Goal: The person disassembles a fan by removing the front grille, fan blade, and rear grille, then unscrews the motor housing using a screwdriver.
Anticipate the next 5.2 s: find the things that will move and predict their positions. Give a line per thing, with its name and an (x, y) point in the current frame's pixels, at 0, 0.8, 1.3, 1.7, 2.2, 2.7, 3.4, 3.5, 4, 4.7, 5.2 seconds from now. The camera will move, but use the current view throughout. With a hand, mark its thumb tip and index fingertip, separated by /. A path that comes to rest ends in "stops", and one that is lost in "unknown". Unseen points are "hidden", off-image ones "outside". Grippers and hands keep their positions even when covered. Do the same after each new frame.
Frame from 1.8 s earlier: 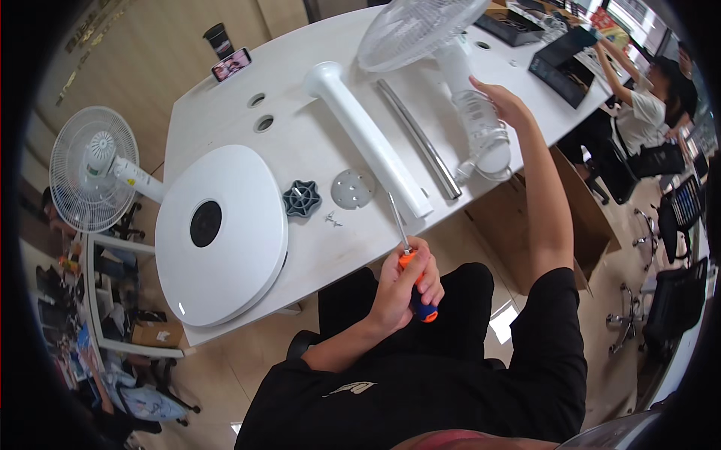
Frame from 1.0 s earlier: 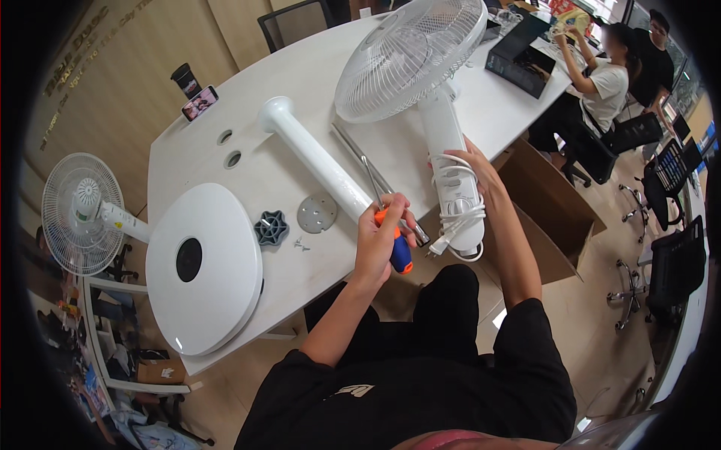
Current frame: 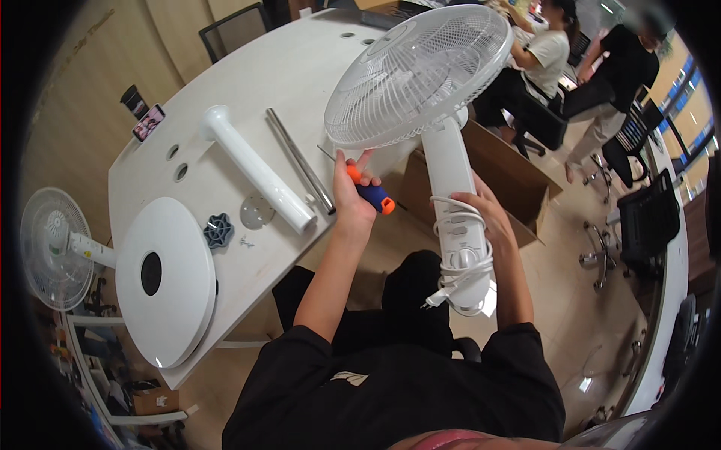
orange and blue screwdriver: (355, 175) (382, 314) (333, 333) (353, 264) (339, 248) (312, 306) (306, 373) (294, 370) (287, 352) (296, 379) (295, 395)
white fan head with rear grille and control column: (436, 112) (479, 319) (442, 317) (441, 306) (434, 311) (424, 313) (377, 308) (372, 306) (372, 320) (368, 329) (369, 340)
white Toshiba front grille: (412, 65) (484, 269) (445, 273) (449, 260) (445, 268) (426, 277) (362, 289) (355, 288) (352, 305) (352, 320) (348, 338)
left hand: (331, 149)/(353, 151) (384, 291)/(388, 300) (358, 333)/(355, 340) (372, 253)/(367, 246) (366, 244)/(354, 232) (334, 306)/(324, 277) (325, 368)/(301, 354) (313, 363)/(292, 351) (316, 352)/(281, 320) (326, 377)/(288, 349) (317, 380)/(288, 372)
right hand: (455, 196)/(448, 165) (467, 389)/(480, 357) (463, 383)/(464, 359) (464, 371)/(458, 352) (502, 320)/(493, 316) (501, 257)/(488, 259) (403, 219)/(399, 207) (393, 217)/(390, 206) (406, 240)/(407, 236) (394, 247)/(394, 240) (374, 262)/(376, 245)

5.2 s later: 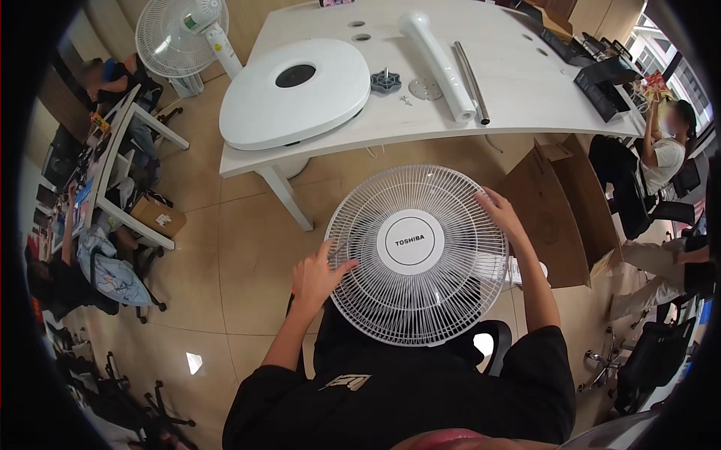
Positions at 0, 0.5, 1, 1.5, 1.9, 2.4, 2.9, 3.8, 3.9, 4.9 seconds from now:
orange and blue screwdriver: (322, 270) (355, 243) (381, 276) (400, 287) (399, 287) (312, 232) (321, 244) (315, 252) (314, 255) (307, 258)
left hand: (357, 266)/(332, 246) (387, 236)/(370, 217) (409, 269)/(407, 251) (421, 288)/(425, 262) (424, 288)/(426, 264) (331, 216)/(317, 225) (345, 227)/(333, 242) (328, 229)/(327, 248) (328, 231)/(328, 250) (320, 242)/(322, 253)
right hand: (476, 196)/(478, 191) (489, 305)/(479, 308) (442, 337)/(433, 337) (440, 337)/(437, 338) (455, 346)/(453, 333) (521, 220)/(515, 219) (503, 223)/(495, 219) (506, 223)/(494, 220) (506, 223)/(494, 220) (499, 210)/(489, 219)

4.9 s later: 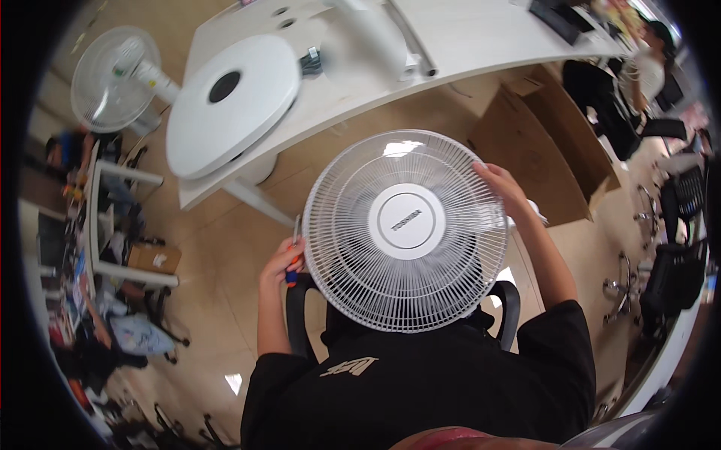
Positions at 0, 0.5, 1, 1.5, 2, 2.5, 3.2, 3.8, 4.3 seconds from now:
orange and blue screwdriver: (295, 256) (311, 247) (306, 270) (375, 139) (421, 120) (421, 119) (438, 131) (452, 315) (457, 316)
white fan head with rear grille and control column: (417, 229) (422, 230) (421, 234) (427, 225) (420, 228) (420, 228) (431, 230) (451, 231) (449, 232)
white Toshiba front grille: (406, 224) (434, 218) (429, 229) (424, 226) (424, 226) (418, 231) (402, 225) (416, 227) (415, 229)
left hand: (302, 238)/(308, 247) (327, 231)/(325, 243) (322, 260)/(321, 266) (402, 129)/(389, 136) (441, 124)/(432, 121) (446, 124)/(433, 121) (463, 131)/(459, 131) (468, 327)/(479, 314) (472, 331)/(482, 316)
right hand: (477, 162)/(470, 172) (489, 141)/(479, 158) (477, 138)/(476, 163) (478, 140)/(482, 151) (451, 132)/(457, 139) (450, 135)/(459, 141) (500, 184)/(495, 198) (506, 210)/(502, 229) (511, 211)/(504, 230)

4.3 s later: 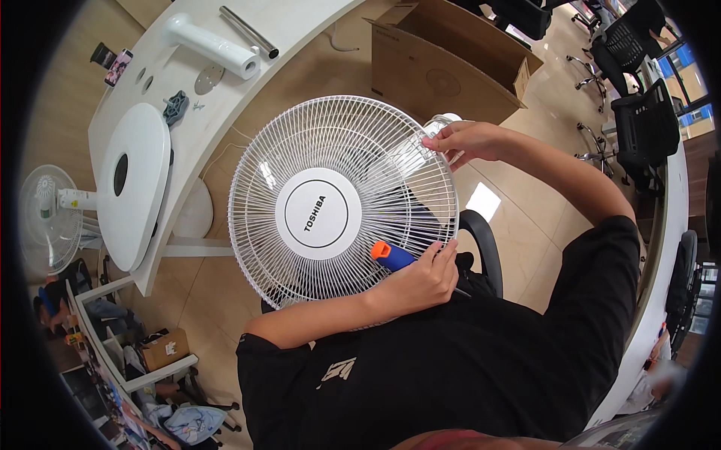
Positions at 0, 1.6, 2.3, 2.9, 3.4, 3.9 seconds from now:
orange and blue screwdriver: (419, 270) (340, 249) (322, 286) (319, 281) (407, 142) (456, 199)
white fan head with rear grille and control column: (360, 196) (315, 237) (333, 225) (330, 236) (338, 219) (348, 213)
white Toshiba front grille: (324, 211) (295, 237) (316, 210) (314, 215) (305, 209) (312, 209)
left hand: (442, 278)/(445, 258) (324, 264)/(319, 211) (298, 299)/(300, 287) (306, 306)/(310, 292) (298, 313)/(298, 300) (305, 317)/(315, 307)
right hand: (419, 141)/(427, 161) (365, 279)/(353, 258) (337, 284)/(330, 271) (338, 289)/(330, 269) (394, 187)/(398, 160) (441, 237)/(451, 228)

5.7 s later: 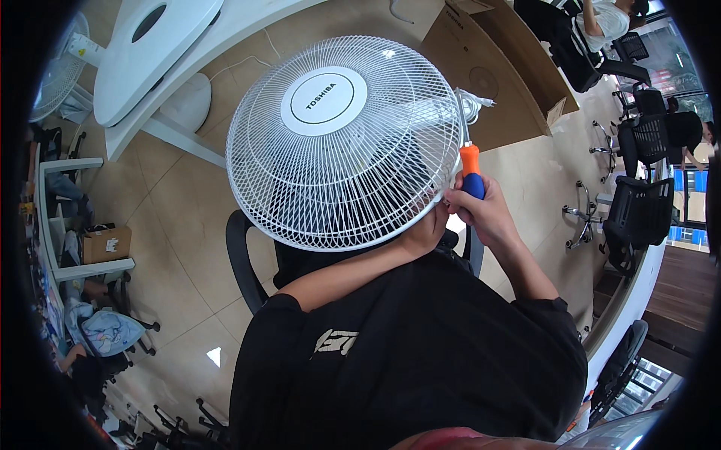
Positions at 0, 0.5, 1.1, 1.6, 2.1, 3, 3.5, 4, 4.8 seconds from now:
orange and blue screwdriver: (469, 156) (472, 169) (481, 156) (491, 99) (430, 43) (443, 55) (448, 59) (458, 50) (437, 74)
white Toshiba front grille: (330, 115) (336, 121) (337, 125) (343, 129) (348, 154) (347, 159) (342, 163) (333, 162) (337, 172)
left hand: (441, 201)/(446, 203) (446, 205)/(449, 212) (444, 212)/(448, 211) (422, 181)/(425, 175) (405, 48)/(385, 54) (417, 59)/(412, 63) (436, 64)/(415, 60) (439, 60)/(413, 57) (432, 69)/(414, 66)
right hand: (446, 191)/(456, 185) (450, 198)/(458, 197) (458, 184)/(465, 182) (470, 123)/(474, 122) (421, 64)/(431, 71) (439, 81)/(442, 80) (439, 87)/(447, 89) (446, 80)/(452, 83) (432, 115)/(431, 117)

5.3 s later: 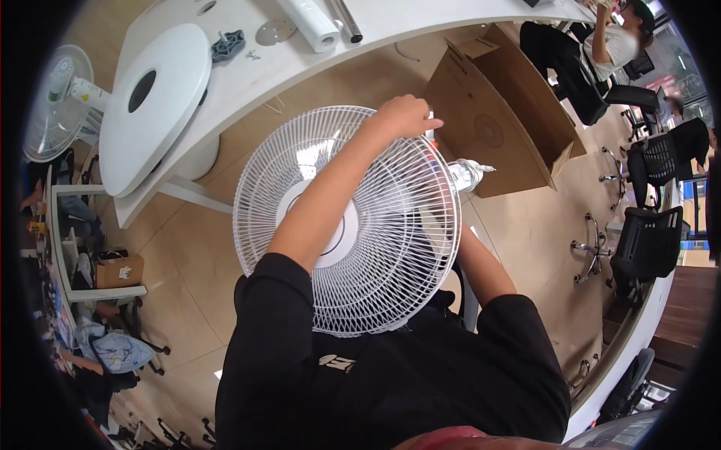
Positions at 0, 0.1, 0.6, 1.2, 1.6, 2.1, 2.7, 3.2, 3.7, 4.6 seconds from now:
orange and blue screwdriver: (430, 139) (481, 157) (464, 148) (467, 148) (468, 147) (441, 152) (573, 147) (543, 161) (530, 128) (491, 60)
white Toshiba front grille: (327, 222) (333, 219) (329, 213) (332, 203) (335, 204) (300, 214) (374, 108) (384, 175) (428, 33) outside
left hand: (440, 126)/(415, 130) (442, 126)/(418, 129) (420, 133)/(401, 134) (252, 232)/(243, 221) (256, 237)/(244, 224) (219, 250)/(207, 235) (141, 295)/(70, 218) (167, 192)/(204, 125) (285, 142)/(276, 103) (352, 226)/(324, 180)
right hand: (443, 169)/(440, 169) (462, 166)/(459, 166) (441, 167)/(449, 171) (440, 161)/(450, 167) (442, 163)/(452, 169) (422, 174)/(430, 178) (587, 134)/(566, 108) (551, 173)/(523, 143) (526, 115)/(511, 102) (492, 44)/(480, 49)

